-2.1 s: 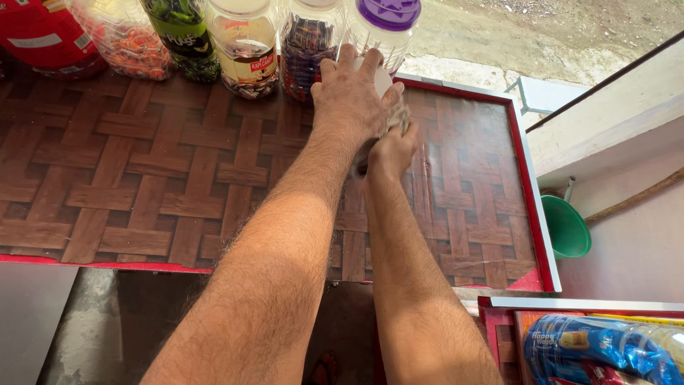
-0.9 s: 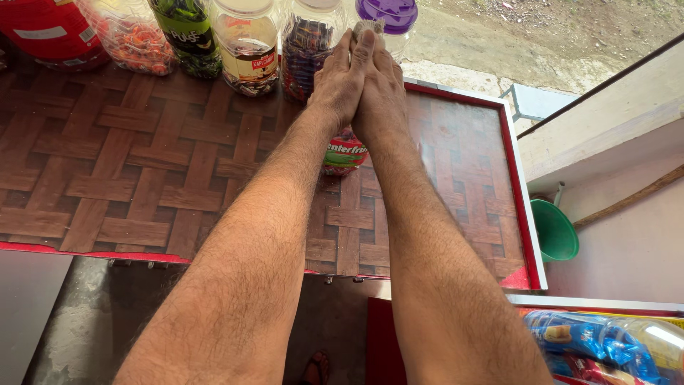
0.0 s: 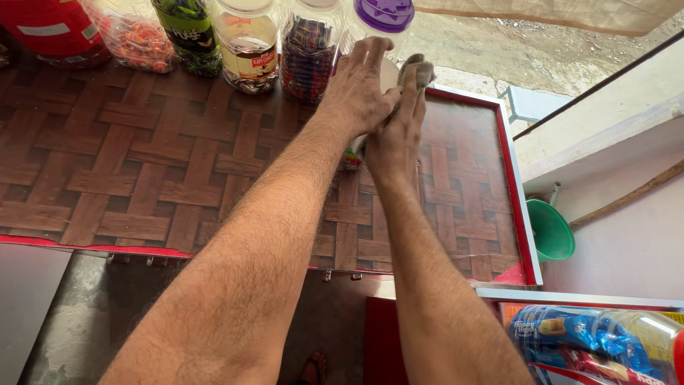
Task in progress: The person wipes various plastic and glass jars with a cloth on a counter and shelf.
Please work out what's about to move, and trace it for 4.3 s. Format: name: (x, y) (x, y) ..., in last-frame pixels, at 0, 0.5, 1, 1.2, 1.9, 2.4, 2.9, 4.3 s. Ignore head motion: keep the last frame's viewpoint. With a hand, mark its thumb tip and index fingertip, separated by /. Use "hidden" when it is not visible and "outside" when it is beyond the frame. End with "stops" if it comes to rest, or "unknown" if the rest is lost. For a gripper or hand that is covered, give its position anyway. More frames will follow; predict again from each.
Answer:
grey wiping cloth: (415, 73) (409, 78) (437, 65) (390, 142) (366, 4) (373, 29) (398, 42) (408, 125)
red-label Centerfruit jar: (361, 126) (378, 141) (380, 128) (381, 122) (359, 146) (367, 139) (359, 132) (384, 100)
left hand: (396, 92)/(392, 47) (410, 96)/(385, 62) (400, 92)/(388, 64) (398, 85)/(386, 60) (387, 26)/(364, 37) (400, 43)/(358, 42) (414, 64)/(372, 50) (403, 81)/(360, 56)
right hand: (375, 103)/(415, 68) (419, 95)/(423, 72) (411, 120)/(418, 95) (384, 142)/(409, 126) (361, 87)/(386, 52) (371, 54)/(410, 40) (391, 78)/(411, 75) (383, 133)/(413, 126)

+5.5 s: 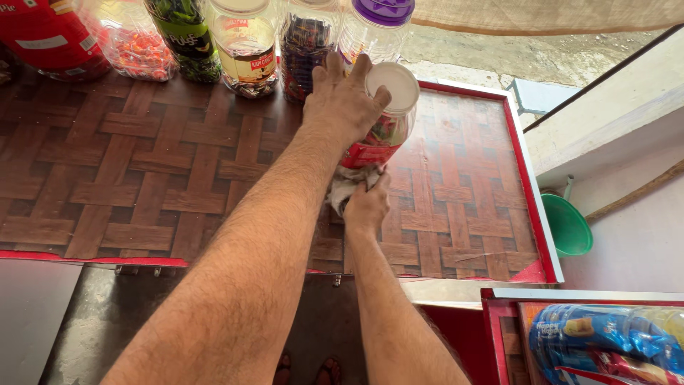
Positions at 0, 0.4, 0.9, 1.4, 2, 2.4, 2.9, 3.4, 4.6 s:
grey wiping cloth: (347, 186) (362, 165) (373, 50) (381, 112) (380, 44) (414, 50) (382, 139) (430, 108) (406, 107)
red-label Centerfruit jar: (379, 123) (383, 113) (360, 132) (360, 116) (351, 139) (362, 108) (391, 101) (419, 76) (411, 48)
left hand: (383, 96)/(363, 64) (385, 83)/(354, 56) (361, 61)/(345, 54) (358, 83)/(353, 61) (369, 73)/(352, 62) (364, 79)/(374, 70) (387, 71)/(360, 62) (425, 57)/(378, 52) (390, 87)/(376, 57)
right hand: (366, 172)/(394, 153) (397, 129)/(398, 127) (364, 50)/(373, 35) (408, 88)/(420, 95) (373, 62)/(388, 32) (409, 44)/(427, 47) (407, 124)/(428, 138) (405, 87)/(460, 94) (391, 109)/(436, 97)

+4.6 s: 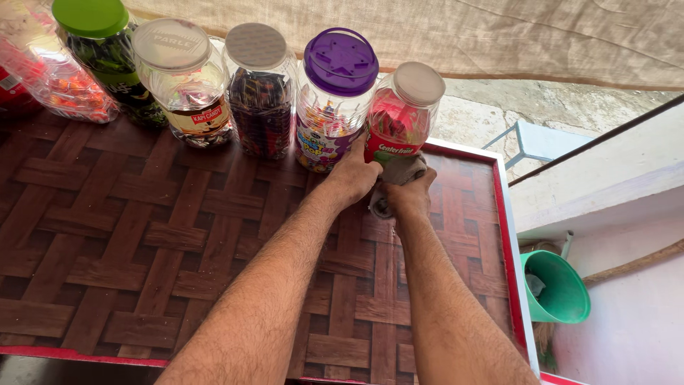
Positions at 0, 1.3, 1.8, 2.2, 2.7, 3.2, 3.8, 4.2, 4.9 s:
grey wiping cloth: (395, 180) (493, 315) outside outside outside outside outside hidden hidden
red-label Centerfruit jar: (398, 123) (446, 208) stops
left hand: (376, 167)/(361, 130) (499, 302)/(431, 256) outside/(529, 351) outside outside outside outside outside outside
right hand: (379, 183)/(427, 168) outside/(489, 316) outside outside outside outside outside outside outside

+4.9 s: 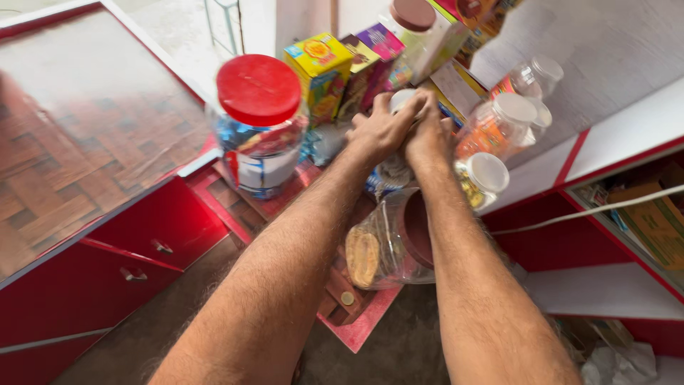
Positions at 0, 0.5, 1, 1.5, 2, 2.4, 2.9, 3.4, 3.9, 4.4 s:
grey wiping cloth: hidden outside outside (11, 110) outside outside outside outside outside outside
blue-label Center fresh jar: (393, 155) (240, 11) outside outside (2, 165) (4, 164) (8, 170) (4, 172) (10, 169) outside
left hand: (426, 107)/(404, 89) outside outside outside (35, 143)/outside (40, 138)/outside (36, 147)/outside (29, 149)/outside (41, 146)/outside (3, 115)/outside
right hand: (396, 112)/(420, 92) outside outside (2, 118)/outside outside (3, 110)/outside outside outside outside outside

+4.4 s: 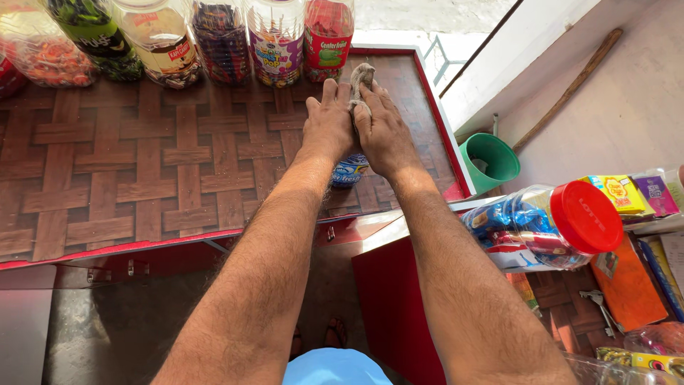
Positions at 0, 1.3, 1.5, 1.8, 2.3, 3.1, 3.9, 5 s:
grey wiping cloth: (361, 83) (349, 60) (358, 60) (343, 58) (348, 71) (356, 89) (354, 130) (328, 66)
blue-label Center fresh jar: (349, 160) (347, 149) (353, 143) (347, 146) (352, 139) (340, 132) (336, 132) (322, 149)
left hand: (361, 126)/(351, 89) (355, 100)/(341, 74) (370, 139)/(345, 85) (358, 115)/(338, 67) (369, 132)/(341, 77) (350, 85)/(330, 64) (350, 78)/(345, 70) (339, 59)/(315, 42)
right hand: (359, 110)/(367, 85) (348, 83)/(356, 61) (355, 72)/(361, 69) (349, 87)/(347, 60) (358, 62)/(363, 67) (370, 89)/(360, 81) (376, 105)/(359, 105) (324, 100)/(330, 79)

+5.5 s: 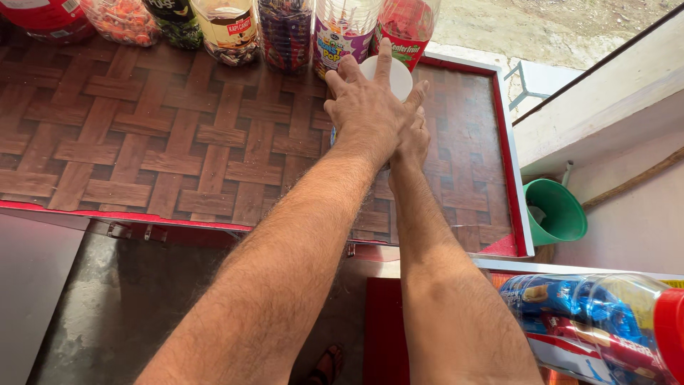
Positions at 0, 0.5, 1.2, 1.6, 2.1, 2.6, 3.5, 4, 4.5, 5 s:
grey wiping cloth: (400, 61) (409, 63) (363, 127) (357, 133) (373, 70) (354, 48) (346, 183) (362, 172) (434, 133) (474, 51)
blue-label Center fresh jar: (374, 107) (371, 99) (363, 92) (354, 90) (334, 107) (335, 122) (363, 104) (357, 109) (394, 112) (414, 120)
left hand: (421, 89)/(385, 42) (402, 73)/(355, 36) (381, 83)/(374, 36) (380, 70)/(334, 24) (352, 78)/(327, 26) (340, 96)/(334, 20) (391, 87)/(324, 34) (384, 72)/(349, 27) (404, 80)/(372, 67) (427, 127)/(428, 38)
right hand: (417, 110)/(405, 110) (408, 87)/(408, 75) (386, 109)/(380, 101) (354, 140)/(372, 122) (391, 61)/(384, 50) (367, 40)/(371, 36) (352, 152)/(380, 144) (355, 151)/(399, 112) (379, 146)/(433, 119) (452, 72)/(459, 56)

